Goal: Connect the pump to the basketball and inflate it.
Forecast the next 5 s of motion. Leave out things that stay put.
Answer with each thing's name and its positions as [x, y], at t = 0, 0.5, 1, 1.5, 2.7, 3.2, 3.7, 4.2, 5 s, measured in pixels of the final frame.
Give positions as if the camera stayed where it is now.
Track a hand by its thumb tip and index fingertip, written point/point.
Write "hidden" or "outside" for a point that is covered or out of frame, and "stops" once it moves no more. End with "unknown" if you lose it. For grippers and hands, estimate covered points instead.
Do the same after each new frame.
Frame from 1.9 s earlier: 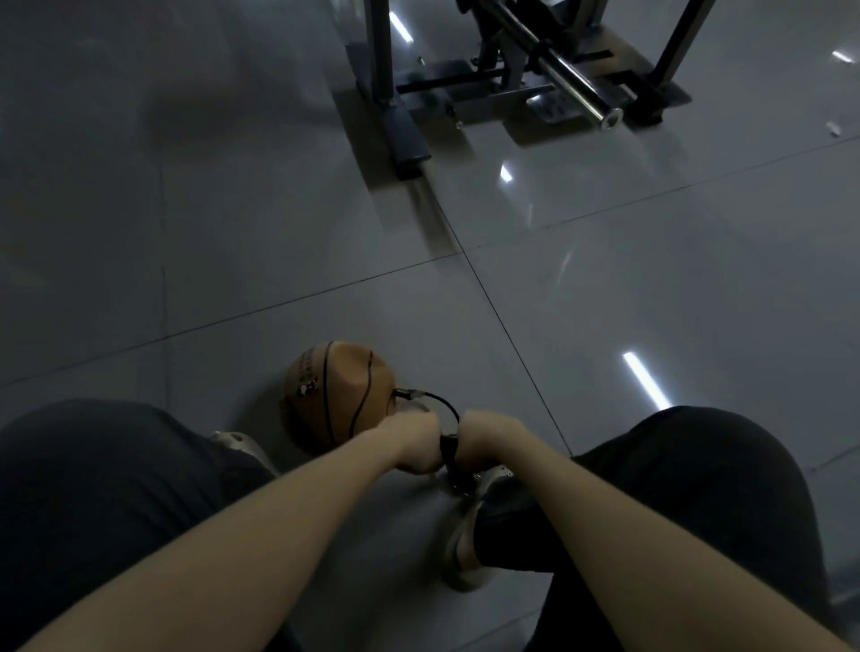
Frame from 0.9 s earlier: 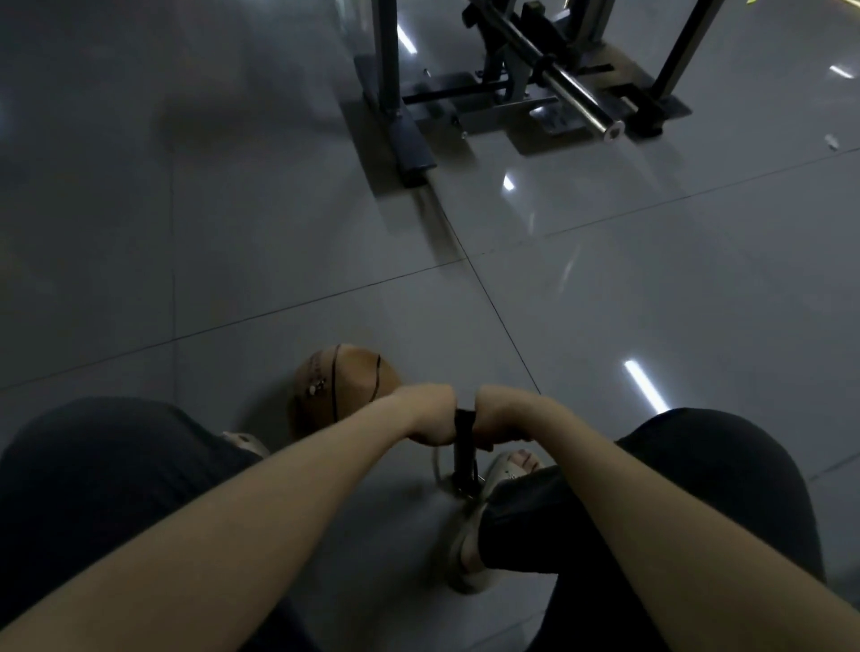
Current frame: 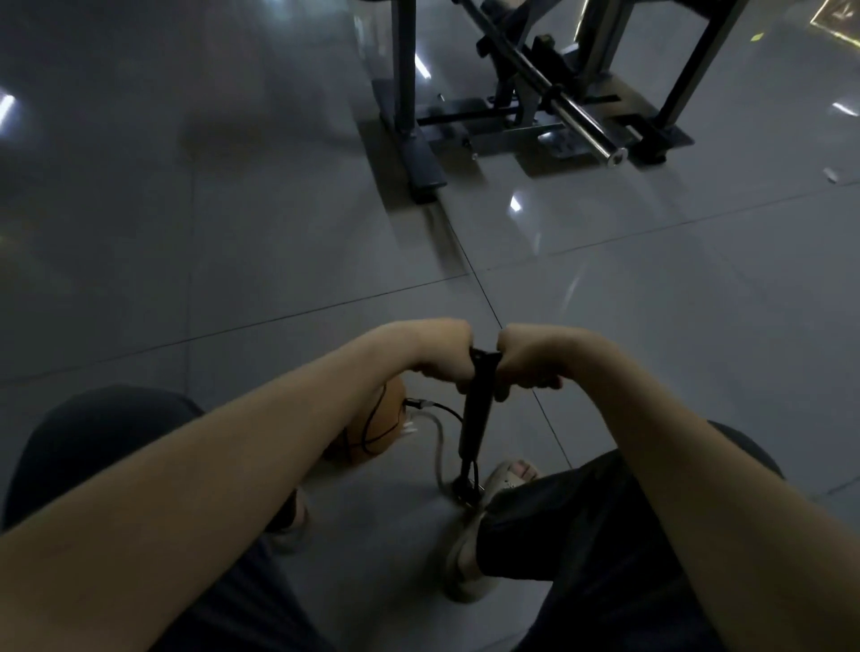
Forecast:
black hand air pump: [476, 410] [477, 471] [472, 436] [480, 467] [480, 465] [476, 474] [477, 457] [472, 472] [472, 468]
left hand: [465, 380]/[457, 385] [467, 467]/[457, 464] [459, 430]/[450, 428] [466, 467]/[455, 463] [465, 446]/[460, 450] [462, 478]/[447, 479] [468, 441]/[462, 435] [464, 456]/[462, 450] [453, 458]/[445, 462]
right hand: [498, 392]/[508, 388] [489, 488]/[497, 482] [494, 435]/[506, 427] [491, 486]/[501, 481] [493, 457]/[501, 454] [489, 487]/[497, 473] [473, 458]/[471, 445] [474, 474]/[477, 456] [484, 471]/[495, 466]

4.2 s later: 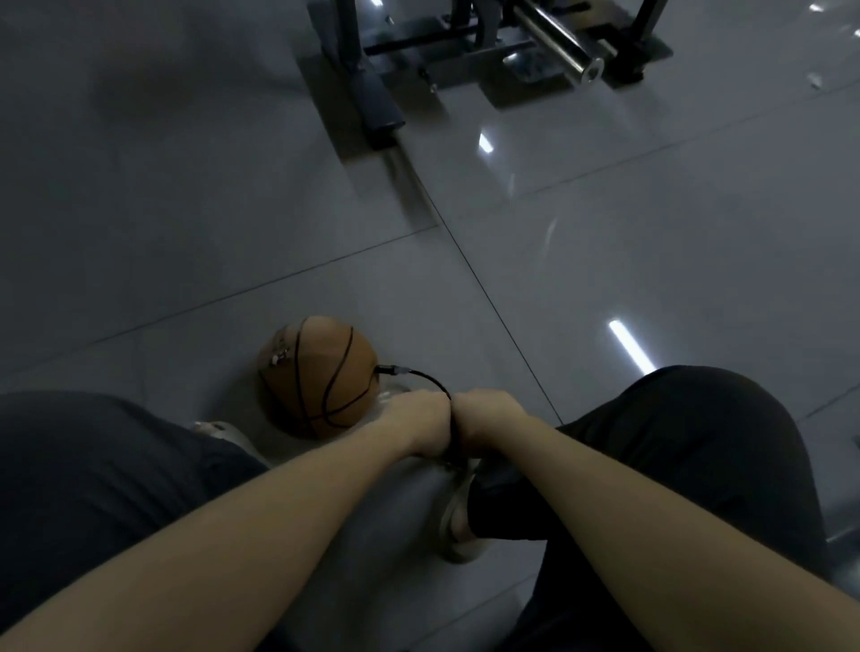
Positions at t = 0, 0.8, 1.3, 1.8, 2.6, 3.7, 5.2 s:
black hand air pump: [454, 444] [452, 442] [443, 436] [449, 403] [457, 438] [455, 435] [443, 412]
left hand: [444, 429]/[441, 421] [430, 433]/[422, 440] [430, 435]/[422, 433] [433, 383]/[426, 386] [445, 435]/[434, 432] [443, 427]/[431, 426] [433, 387]/[426, 391]
right hand: [457, 446]/[459, 425] [465, 445]/[477, 439] [452, 439]/[460, 428] [475, 390]/[488, 385] [471, 447]/[479, 435] [469, 436]/[479, 430] [468, 398]/[476, 395]

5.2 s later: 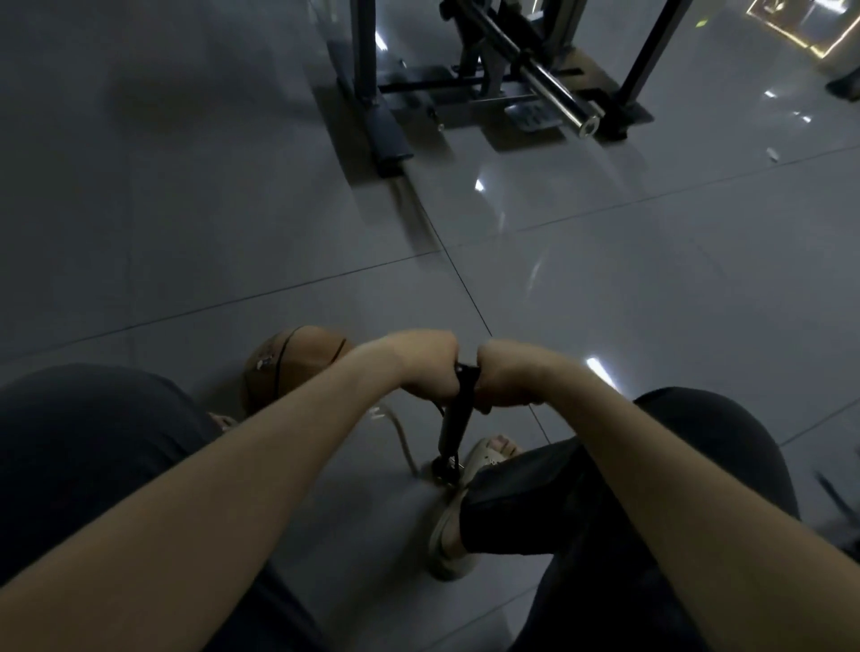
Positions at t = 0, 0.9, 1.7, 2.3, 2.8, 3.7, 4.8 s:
black hand air pump: [457, 414] [463, 428] [447, 443] [462, 398] [449, 441] [451, 419] [452, 422]
left hand: [449, 389]/[443, 392] [455, 416]/[445, 414] [427, 436]/[424, 440] [455, 367]/[443, 368] [436, 431]/[432, 429] [448, 392]/[435, 390] [440, 397]/[429, 397]
right hand: [480, 402]/[487, 400] [482, 434]/[491, 427] [455, 439]/[465, 432] [483, 382]/[493, 375] [458, 445]/[471, 441] [477, 411]/[482, 407] [468, 411]/[474, 410]

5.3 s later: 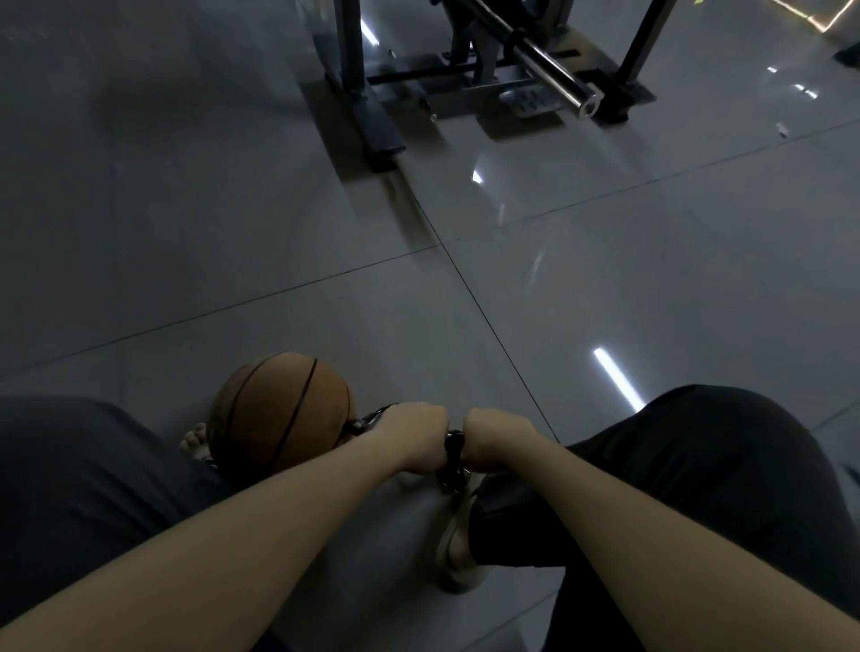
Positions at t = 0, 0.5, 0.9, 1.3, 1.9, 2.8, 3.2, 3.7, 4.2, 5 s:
black hand air pump: [453, 454] [462, 410] [455, 441] [456, 462] [449, 437] [451, 411] [452, 450] [458, 447] [449, 435] [459, 425]
left hand: [437, 442]/[433, 440] [451, 377]/[445, 379] [444, 416]/[435, 416] [443, 454]/[436, 450] [436, 408]/[426, 408] [438, 377]/[433, 380] [441, 433]/[431, 433] [447, 443]/[435, 440] [444, 407]/[432, 404] [453, 401]/[444, 400]
right hand: [460, 452]/[475, 448] [488, 390]/[499, 387] [479, 432]/[484, 429] [467, 468]/[476, 456] [466, 420]/[476, 419] [480, 391]/[489, 386] [468, 441]/[477, 438] [479, 459]/[490, 451] [470, 424]/[478, 424] [486, 413]/[498, 404]

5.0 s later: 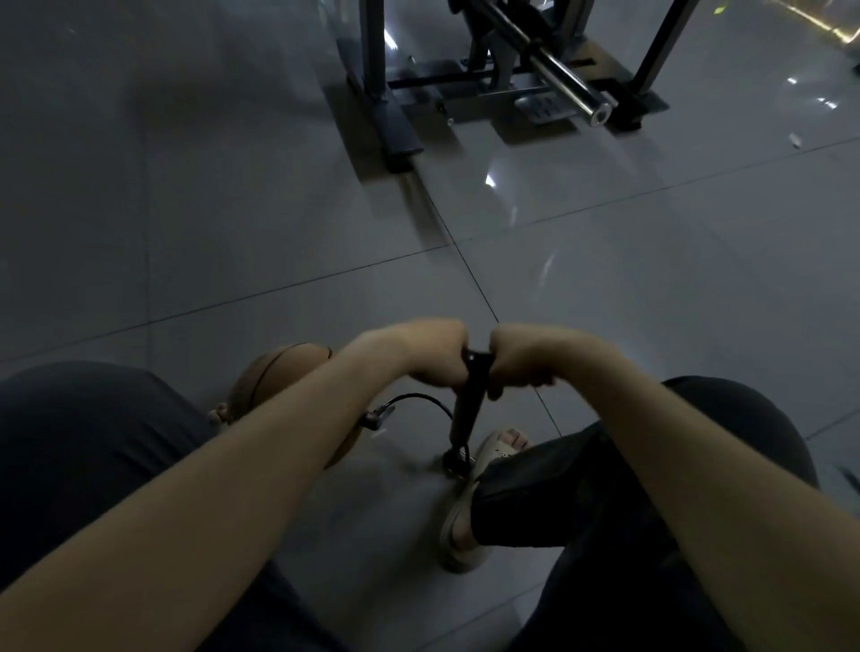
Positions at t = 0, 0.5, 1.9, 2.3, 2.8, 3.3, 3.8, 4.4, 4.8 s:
black hand air pump: [468, 403] [459, 422] [459, 432] [470, 395] [459, 416] [463, 438] [458, 405] [465, 442] [465, 386]
left hand: [463, 381]/[454, 380] [453, 400]/[441, 401] [446, 420]/[440, 417] [467, 370]/[455, 372] [454, 396]/[441, 396] [452, 433]/[442, 430] [457, 381]/[443, 382] [454, 440]/[442, 435] [460, 355]/[452, 361]
right hand: [493, 393]/[504, 386] [474, 412]/[481, 405] [469, 430]/[477, 419] [495, 386]/[507, 378] [481, 413]/[484, 408] [479, 455]/[488, 448] [483, 395]/[485, 392] [475, 457]/[483, 444] [494, 376]/[504, 370]

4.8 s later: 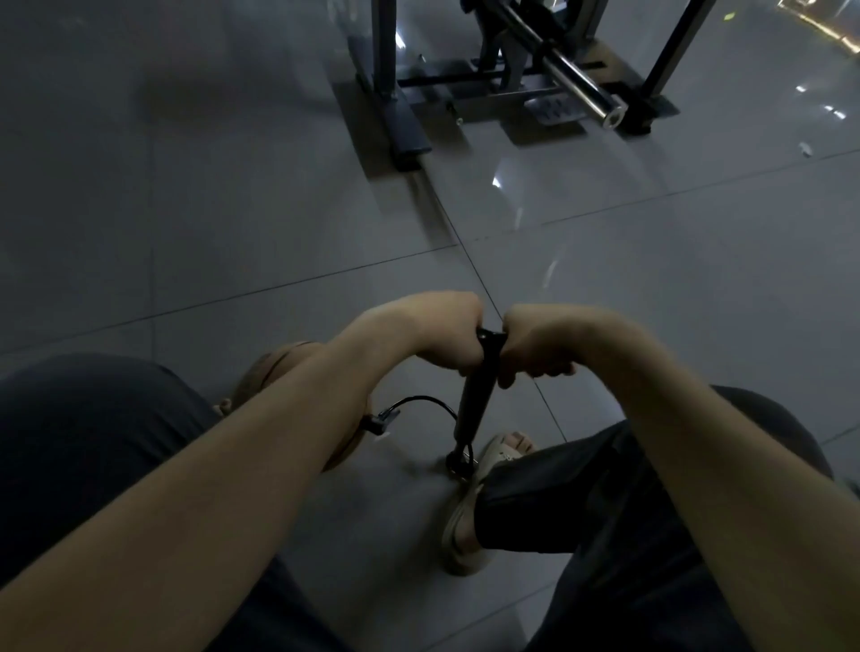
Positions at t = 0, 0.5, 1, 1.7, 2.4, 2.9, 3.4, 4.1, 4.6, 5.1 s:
black hand air pump: [477, 389] [472, 431] [481, 402] [476, 432] [484, 397] [470, 430] [470, 444] [475, 427] [467, 447] [469, 404]
left hand: [472, 357]/[464, 363] [459, 420]/[452, 420] [478, 373]/[473, 375] [463, 427]/[454, 425] [472, 363]/[465, 373] [457, 420]/[448, 418] [460, 443]/[448, 432] [465, 411]/[452, 410] [454, 440]/[446, 433] [473, 384]/[453, 376]
right hand: [507, 378]/[517, 373] [483, 430]/[493, 426] [506, 392]/[522, 387] [495, 436]/[498, 433] [514, 380]/[514, 377] [477, 424]/[487, 417] [472, 458]/[483, 445] [486, 430]/[494, 421] [472, 460]/[480, 445] [487, 398]/[493, 392]

